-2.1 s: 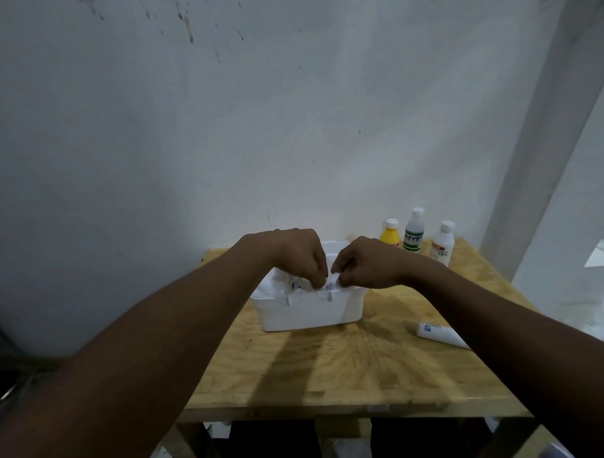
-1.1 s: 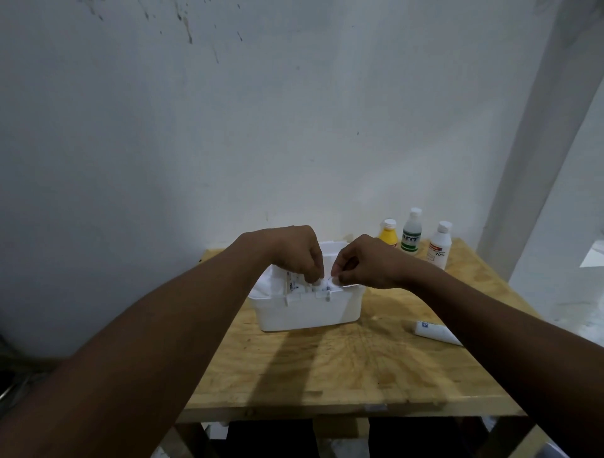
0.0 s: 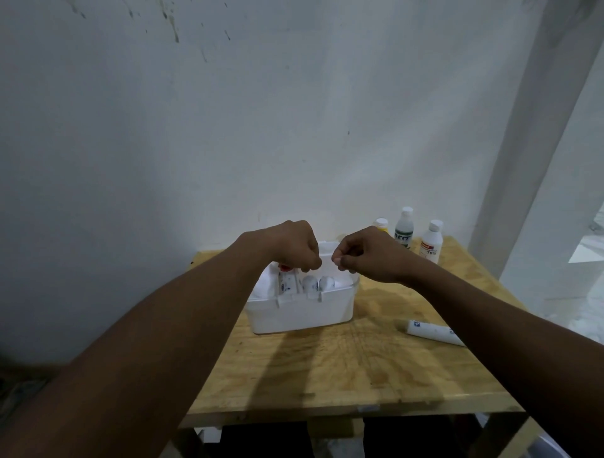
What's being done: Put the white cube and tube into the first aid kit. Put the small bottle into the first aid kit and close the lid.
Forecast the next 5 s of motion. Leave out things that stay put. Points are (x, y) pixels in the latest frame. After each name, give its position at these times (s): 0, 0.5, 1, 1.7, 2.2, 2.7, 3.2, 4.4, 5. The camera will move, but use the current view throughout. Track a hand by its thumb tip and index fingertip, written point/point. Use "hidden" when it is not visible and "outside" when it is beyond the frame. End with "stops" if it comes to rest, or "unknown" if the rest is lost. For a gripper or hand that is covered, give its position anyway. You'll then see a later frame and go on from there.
small yellow bottle: (381, 227) (381, 227) (389, 243) (332, 214) (317, 267) stops
bottle with green label: (404, 229) (404, 229) (404, 229) (404, 229) (404, 229) (404, 229) (404, 229) (400, 223) (311, 204)
white bottle with red-marked label: (431, 243) (431, 243) (431, 243) (431, 243) (431, 243) (431, 243) (431, 243) (423, 240) (346, 210)
white tube-shaped roll: (436, 332) (436, 332) (442, 335) (352, 235) (339, 279) stops
left hand: (314, 263)/(312, 267) (367, 242)/(366, 232) (384, 239)/(387, 218) (330, 194)/(324, 185) (321, 258)/(318, 248) (321, 258)/(316, 263) (331, 232)/(329, 238) (401, 209)/(398, 200) (314, 178)/(312, 171)
right hand: (337, 259)/(333, 260) (397, 292)/(393, 286) (411, 326)/(407, 319) (356, 212)/(356, 209) (334, 277)/(331, 269) (337, 278)/(330, 267) (368, 232)/(363, 233) (421, 221)/(426, 217) (343, 188)/(347, 182)

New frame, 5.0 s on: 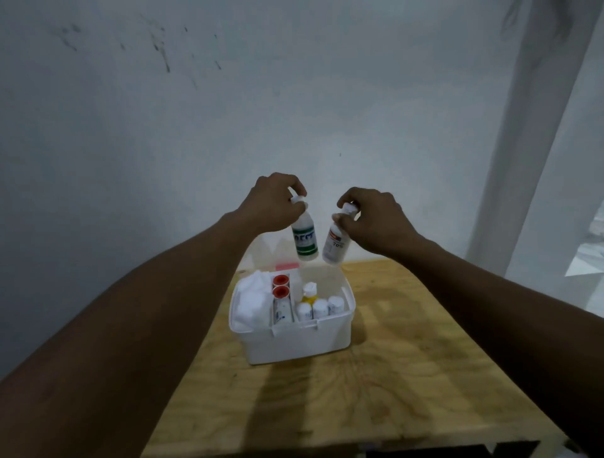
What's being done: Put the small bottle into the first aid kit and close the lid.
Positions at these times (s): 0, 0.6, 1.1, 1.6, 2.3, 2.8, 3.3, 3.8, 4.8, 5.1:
bottle with green label: (304, 231) (308, 265) (309, 277) (311, 276) (311, 276) (311, 276) hidden hidden hidden hidden
white bottle with red-marked label: (339, 236) (334, 292) stops
left hand: (307, 203)/(304, 196) (314, 241)/(310, 232) (315, 276)/(313, 268) (288, 247)/(289, 251) (240, 274)/(241, 282) (217, 246)/(236, 257) (233, 266)/(235, 277) (257, 265)/(253, 266) (259, 268)/(249, 270) (259, 268)/(249, 269)
right hand: (336, 213)/(340, 207) (324, 287)/(324, 277) (325, 285)/(322, 279) (335, 244)/(337, 251) (327, 260)/(330, 256) (338, 237)/(328, 236) (346, 256)/(338, 259) (287, 281)/(294, 260) (283, 332)/(284, 269) (284, 333)/(285, 270)

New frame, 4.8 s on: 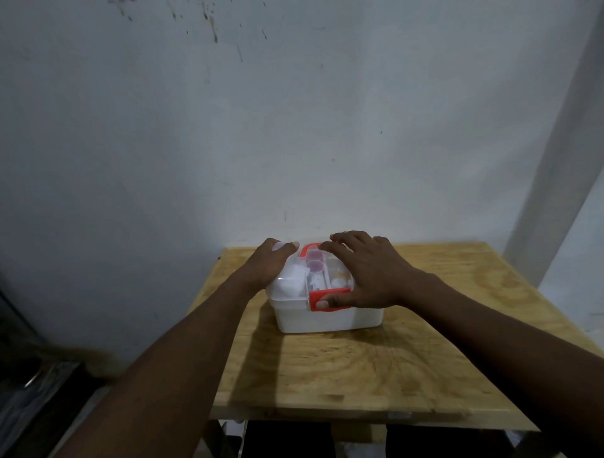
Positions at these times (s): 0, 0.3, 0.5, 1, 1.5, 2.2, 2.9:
white first aid kit with clear lid: (327, 290) (328, 290) (328, 290) (329, 288) (354, 270) (369, 248) (370, 242)
left hand: (295, 240)/(284, 243) (295, 241)/(284, 243) (296, 240)/(285, 242) (274, 257)/(302, 264) (298, 235)/(323, 247) (322, 218)/(337, 232) (356, 235)/(346, 209)
right hand: (320, 301)/(321, 243) (320, 302)/(321, 243) (320, 303)/(321, 245) (382, 236)/(358, 252) (403, 225)/(386, 237) (409, 209)/(395, 220) (381, 240)/(391, 210)

